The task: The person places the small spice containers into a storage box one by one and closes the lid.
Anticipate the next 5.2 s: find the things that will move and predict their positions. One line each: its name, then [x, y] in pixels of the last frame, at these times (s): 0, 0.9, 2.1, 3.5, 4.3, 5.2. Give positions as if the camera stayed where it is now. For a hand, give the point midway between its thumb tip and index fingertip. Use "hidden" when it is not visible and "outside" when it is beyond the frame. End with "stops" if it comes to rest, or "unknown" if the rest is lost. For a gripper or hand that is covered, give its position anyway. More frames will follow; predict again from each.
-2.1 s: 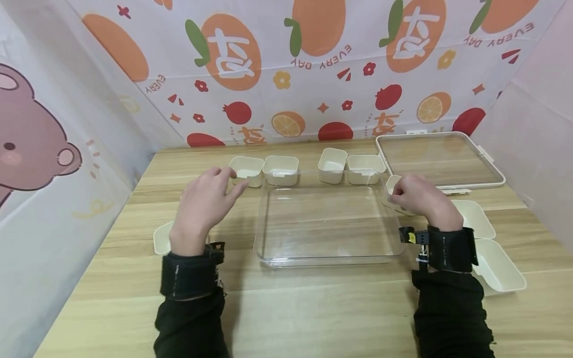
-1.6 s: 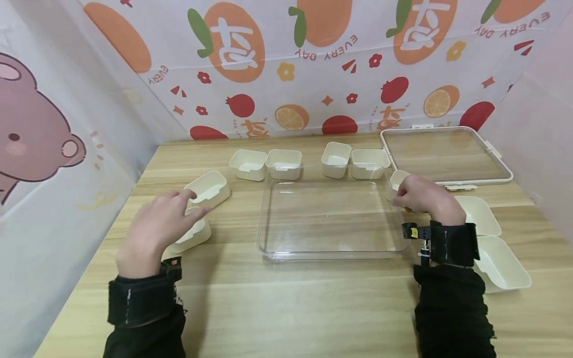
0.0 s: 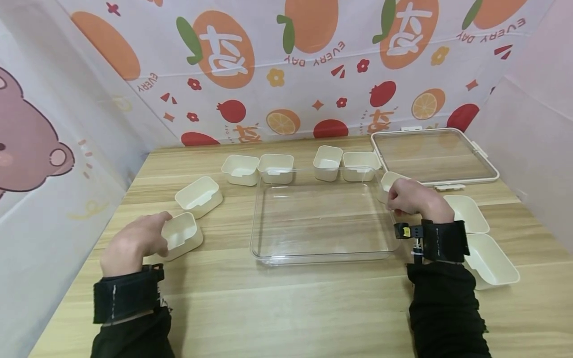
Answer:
small cream spice container: [180, 237] [206, 189] [274, 178] [279, 187] stops
left hand: [151, 240] [179, 197] [252, 181] [259, 187] [257, 189] [253, 178]

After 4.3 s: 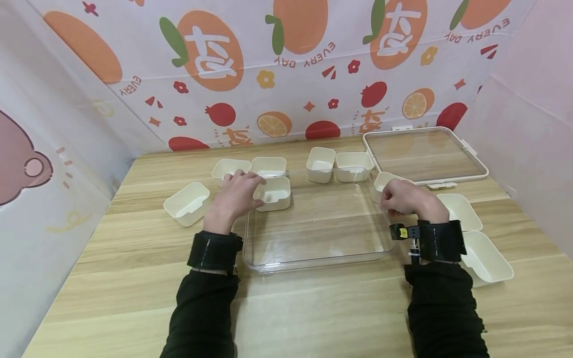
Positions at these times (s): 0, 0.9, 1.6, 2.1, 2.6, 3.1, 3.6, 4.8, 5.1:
small cream spice container: [187, 204] [187, 204] [187, 204] [187, 204] [190, 204] [192, 204] [193, 205] [193, 188] [189, 182]
left hand: [250, 195] [246, 183] [195, 176] [175, 193] [166, 201] [168, 208] [168, 211] [169, 195] [166, 188]

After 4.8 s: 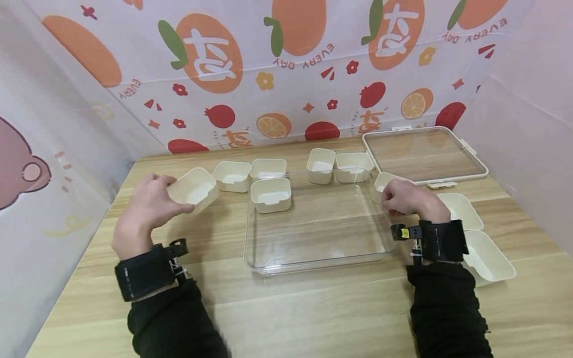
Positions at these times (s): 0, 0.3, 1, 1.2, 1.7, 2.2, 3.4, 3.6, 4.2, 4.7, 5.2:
small cream spice container: [193, 190] [189, 183] [210, 174] [217, 172] [260, 163] [283, 159] [312, 171] [314, 172] [317, 178] [315, 184] [313, 186]
left hand: [169, 197] [166, 190] [185, 182] [193, 180] [232, 171] [254, 166] [286, 173] [288, 173] [292, 178] [292, 184] [289, 185]

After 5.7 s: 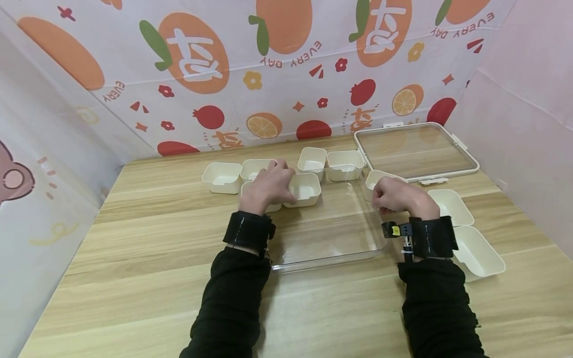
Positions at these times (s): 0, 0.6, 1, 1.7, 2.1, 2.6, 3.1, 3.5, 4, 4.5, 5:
left hand: [279, 190] [275, 195] [276, 194] [277, 193] [278, 194] [278, 194] [269, 181] [241, 174] [231, 168] [209, 173] [203, 168]

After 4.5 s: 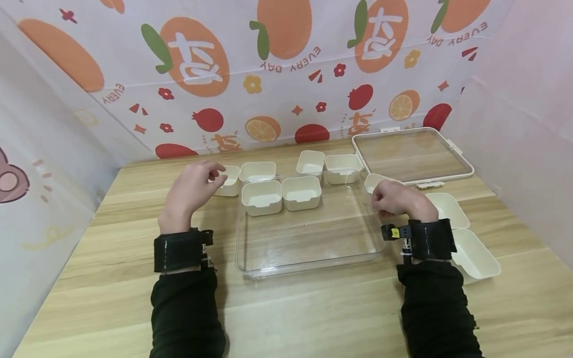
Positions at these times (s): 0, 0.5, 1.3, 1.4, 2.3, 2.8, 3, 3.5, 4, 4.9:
left hand: [209, 175] [202, 171] [194, 177] [195, 176] [198, 177] [200, 179] [200, 180] [196, 183] [192, 183] [193, 187]

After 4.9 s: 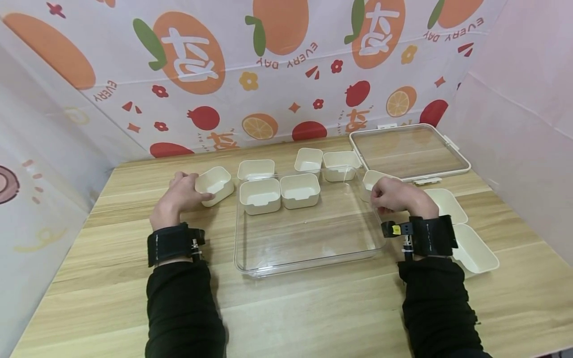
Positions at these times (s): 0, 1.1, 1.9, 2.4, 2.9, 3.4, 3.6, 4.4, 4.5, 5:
small cream spice container: [214, 186] [206, 173] [216, 155] [226, 153] [243, 155] [259, 157] [273, 156] [299, 151] [303, 151] [325, 156]
left hand: [189, 186] [181, 174] [190, 157] [202, 155] [219, 156] [234, 161] [246, 158] [272, 153] [277, 153] [298, 157]

